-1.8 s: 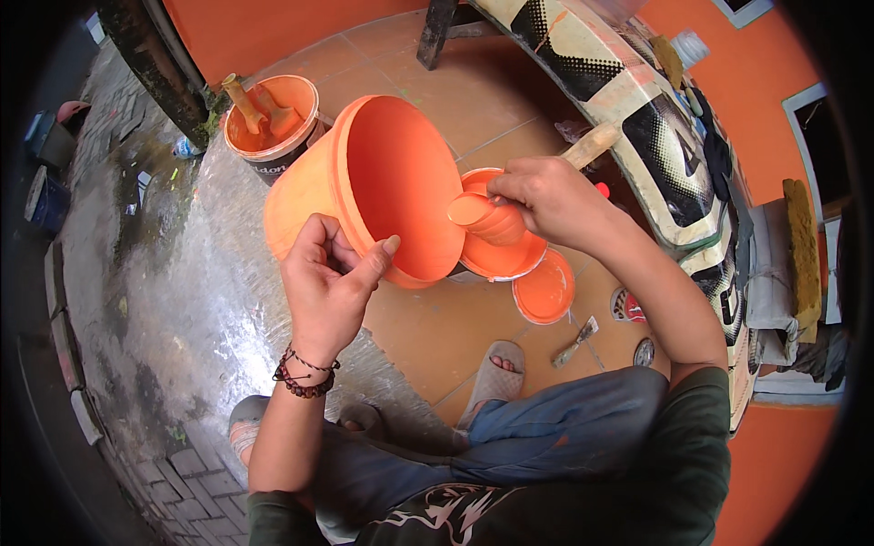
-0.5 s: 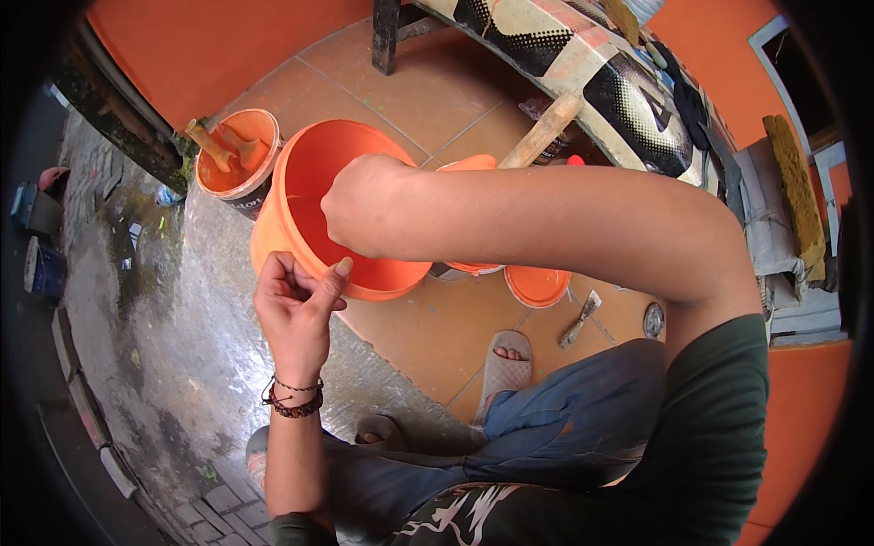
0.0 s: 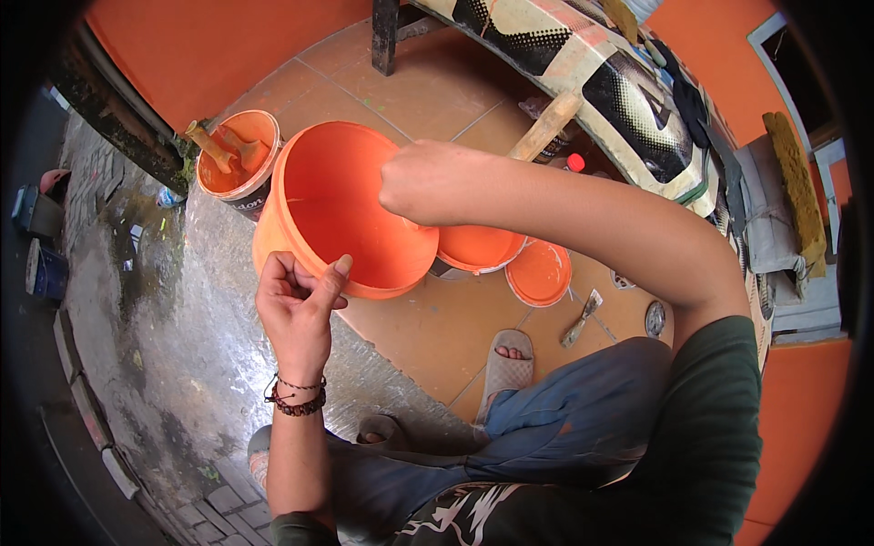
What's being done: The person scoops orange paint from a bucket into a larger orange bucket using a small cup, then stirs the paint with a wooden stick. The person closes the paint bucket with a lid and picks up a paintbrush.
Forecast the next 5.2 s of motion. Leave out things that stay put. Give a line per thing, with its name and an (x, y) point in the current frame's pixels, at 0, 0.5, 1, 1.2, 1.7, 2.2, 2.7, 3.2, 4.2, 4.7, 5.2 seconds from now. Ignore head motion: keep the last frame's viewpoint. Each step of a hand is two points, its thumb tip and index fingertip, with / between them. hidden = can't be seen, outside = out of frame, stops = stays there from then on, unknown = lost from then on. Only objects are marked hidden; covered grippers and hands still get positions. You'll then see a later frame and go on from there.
large orange plastic bucket: (345, 211) (353, 211) (365, 211) (367, 209) (365, 210) (351, 211) (346, 212) (337, 215) (336, 215) (337, 214) (325, 219)
small paint-coated cup: (471, 194) (471, 217) (466, 238) (458, 237) (454, 235) (474, 218) (487, 183) (494, 177) (491, 189) (469, 214) (450, 210)
right hand: (422, 207)/(425, 202) (487, 205)/(486, 206) (455, 203)/(455, 204) (458, 200)/(459, 202) (456, 201)/(461, 204) (499, 209)/(500, 209) (527, 165)/(524, 162) (534, 158)/(532, 155) (527, 170)/(526, 163) (493, 185)/(484, 181) (447, 180)/(445, 180)

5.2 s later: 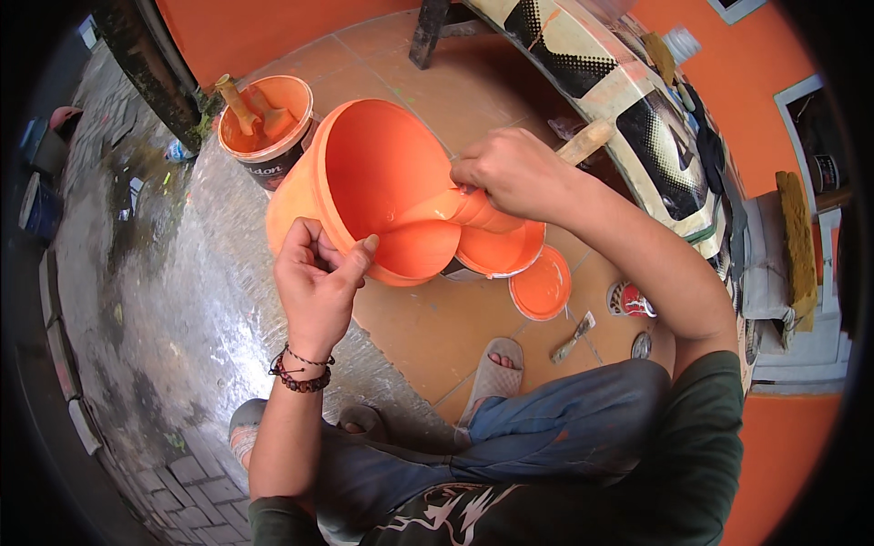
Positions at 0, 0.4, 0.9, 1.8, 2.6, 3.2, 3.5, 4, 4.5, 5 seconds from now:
large orange plastic bucket: (366, 194) (361, 196) (357, 209) (366, 226) (362, 229) (364, 218) stops
small paint-coated cup: (478, 210) (487, 205) (487, 147) (471, 153) (457, 159) (420, 221) (436, 203) (493, 216) (482, 244) (466, 232)
left hand: (369, 238)/(336, 251) (366, 242)/(338, 250) (348, 255)/(322, 265) (328, 271)/(325, 267) (325, 276)/(325, 274) (274, 261)/(278, 278) (268, 251)/(282, 268) (280, 252)/(287, 271) stops
right hand: (480, 180)/(478, 179) (461, 169)/(472, 165) (414, 208)/(423, 208) (390, 207)/(397, 207) (378, 208)/(387, 207) (391, 196)/(398, 195) (435, 186)/(430, 180) (502, 202)/(501, 195) (473, 212)/(476, 206) (471, 199)/(477, 201)

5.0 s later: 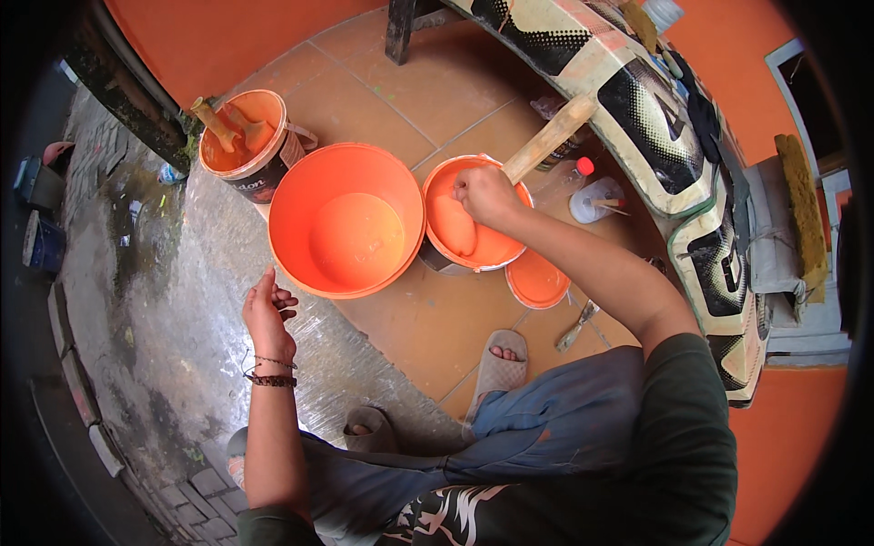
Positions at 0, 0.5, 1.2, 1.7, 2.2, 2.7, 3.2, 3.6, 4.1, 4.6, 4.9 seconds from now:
small paint-coated cup: (455, 225) (462, 206) (477, 206) (442, 210) (442, 197) (410, 205) (393, 205) (378, 205) (371, 203) (348, 215) (341, 210)
left hand: (267, 267)/(275, 286) (264, 268)/(272, 284) (261, 270)/(270, 285) (250, 269)/(259, 285) (239, 264)/(249, 278) (143, 362)/(157, 361) unknown
right hand: (456, 192)/(463, 192) (491, 197)/(492, 192) (513, 174)/(507, 169) (453, 179)/(434, 179) (409, 173)/(412, 170) (382, 182)/(384, 184) (372, 183)/(368, 182) (345, 182)/(349, 182) (331, 179)/(333, 179) (328, 187)/(322, 182) (368, 183)/(362, 177)

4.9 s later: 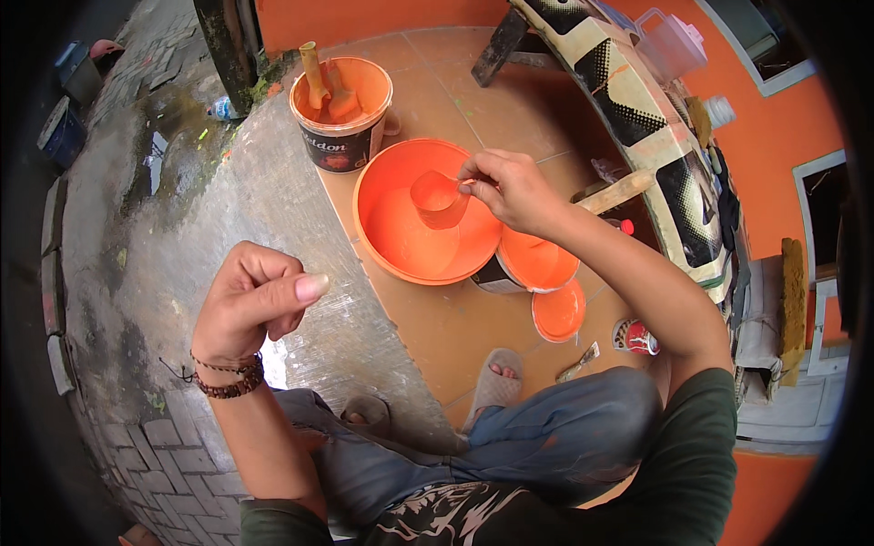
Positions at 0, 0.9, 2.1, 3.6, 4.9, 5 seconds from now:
small paint-coated cup: (438, 199) (464, 192) (486, 152) (497, 147) (450, 251) (454, 252)
left hand: (309, 289)/(274, 326) (331, 278)/(303, 294) (321, 260)/(290, 279) (329, 263)/(295, 280) (355, 243)/(354, 264) (367, 244)/(363, 261)
right hand: (471, 185)/(468, 178) (500, 212)/(498, 202) (417, 196)/(430, 196) (416, 180)/(428, 183) (476, 233)/(463, 235) (485, 235)/(468, 236)

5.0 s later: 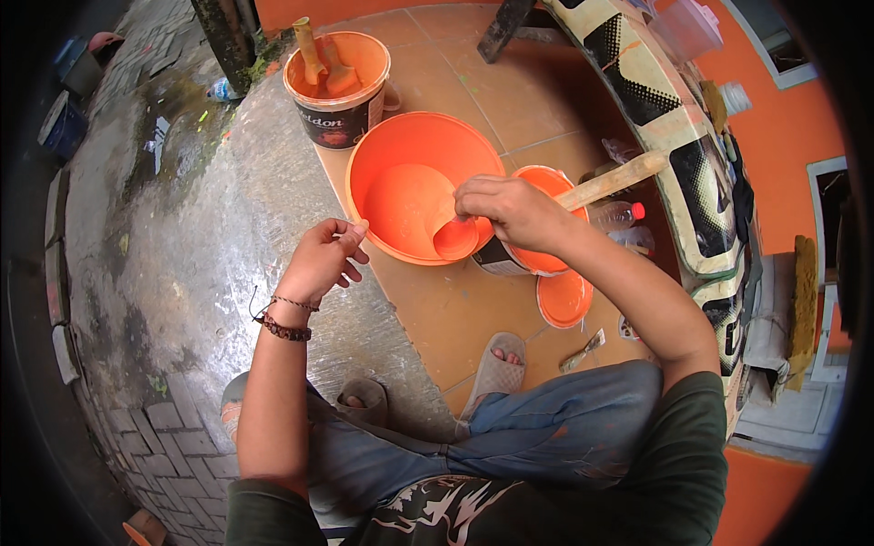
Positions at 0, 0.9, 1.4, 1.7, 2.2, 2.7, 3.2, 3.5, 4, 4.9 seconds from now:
large orange plastic bucket: (423, 188) (423, 188) (423, 188) (423, 188) (423, 188) (423, 188) (423, 188) (423, 188) (423, 188) (404, 168)
small paint-coated cup: (455, 231) (492, 234) (482, 247) (490, 264) (480, 222) (491, 215) (445, 256) (459, 264) (474, 207) (504, 129)
left hand: (363, 222)/(360, 239) (341, 216)/(332, 234) (339, 217)/(330, 236) (337, 218)/(327, 236) (336, 220)/(326, 238) (338, 218)/(327, 238) (324, 227)/(311, 246) (319, 228)/(308, 246) (337, 233)/(328, 247) (324, 207)/(331, 201)
right hand: (488, 214)/(470, 214) (541, 214)/(524, 213) (547, 235)/(520, 236) (539, 255)/(516, 254) (524, 203)/(507, 202) (543, 198)/(526, 196) (441, 234)/(436, 233) (484, 244)/(465, 246) (518, 183)/(506, 181) (561, 125)/(553, 120)

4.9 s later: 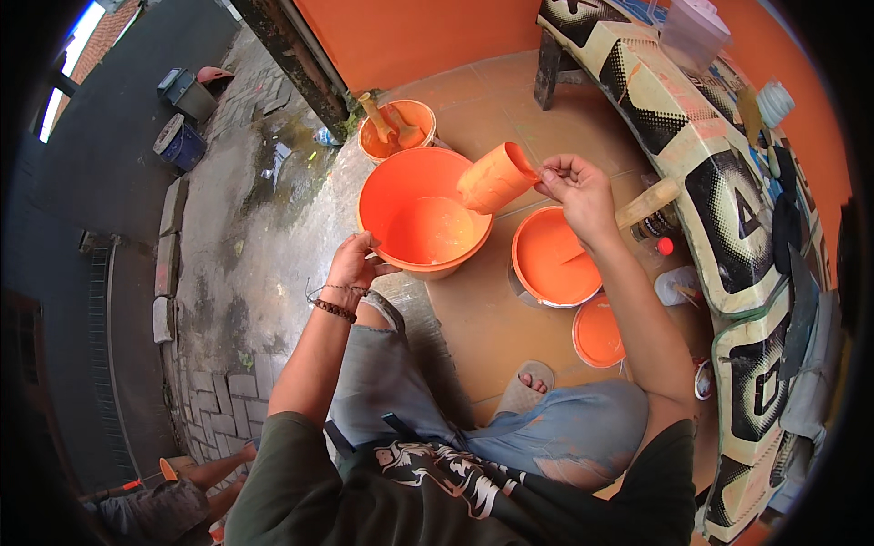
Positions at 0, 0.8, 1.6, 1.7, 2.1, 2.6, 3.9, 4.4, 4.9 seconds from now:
large orange plastic bucket: (425, 213) (202, 374) (192, 445) (181, 441) (160, 437) hidden hidden hidden hidden
small paint-coated cup: (496, 179) (579, 226) (636, 318) (635, 320) (634, 322) (643, 321) (635, 336) (640, 337) (624, 345)
black paint pail with brushes: (399, 131) (399, 131) (399, 131) (399, 131) (399, 131) (399, 131) (399, 131) (399, 131) (385, 146)
left hand: (376, 238)/(384, 235) (171, 402)/(178, 395) (209, 446)/(214, 451) (210, 445)/(216, 451) (216, 443)/(223, 452) (387, 324)/(377, 333) (555, 295)/(547, 289) (538, 275)/(528, 273) (353, 144)/(359, 153)
right hand: (545, 168)/(541, 165) (608, 215)/(608, 209) (652, 330)/(654, 326) (650, 335)/(652, 332) (650, 337)/(652, 332) (663, 342)/(662, 330) (643, 356)/(647, 353) (648, 351)/(652, 347) (634, 361)/(637, 359)

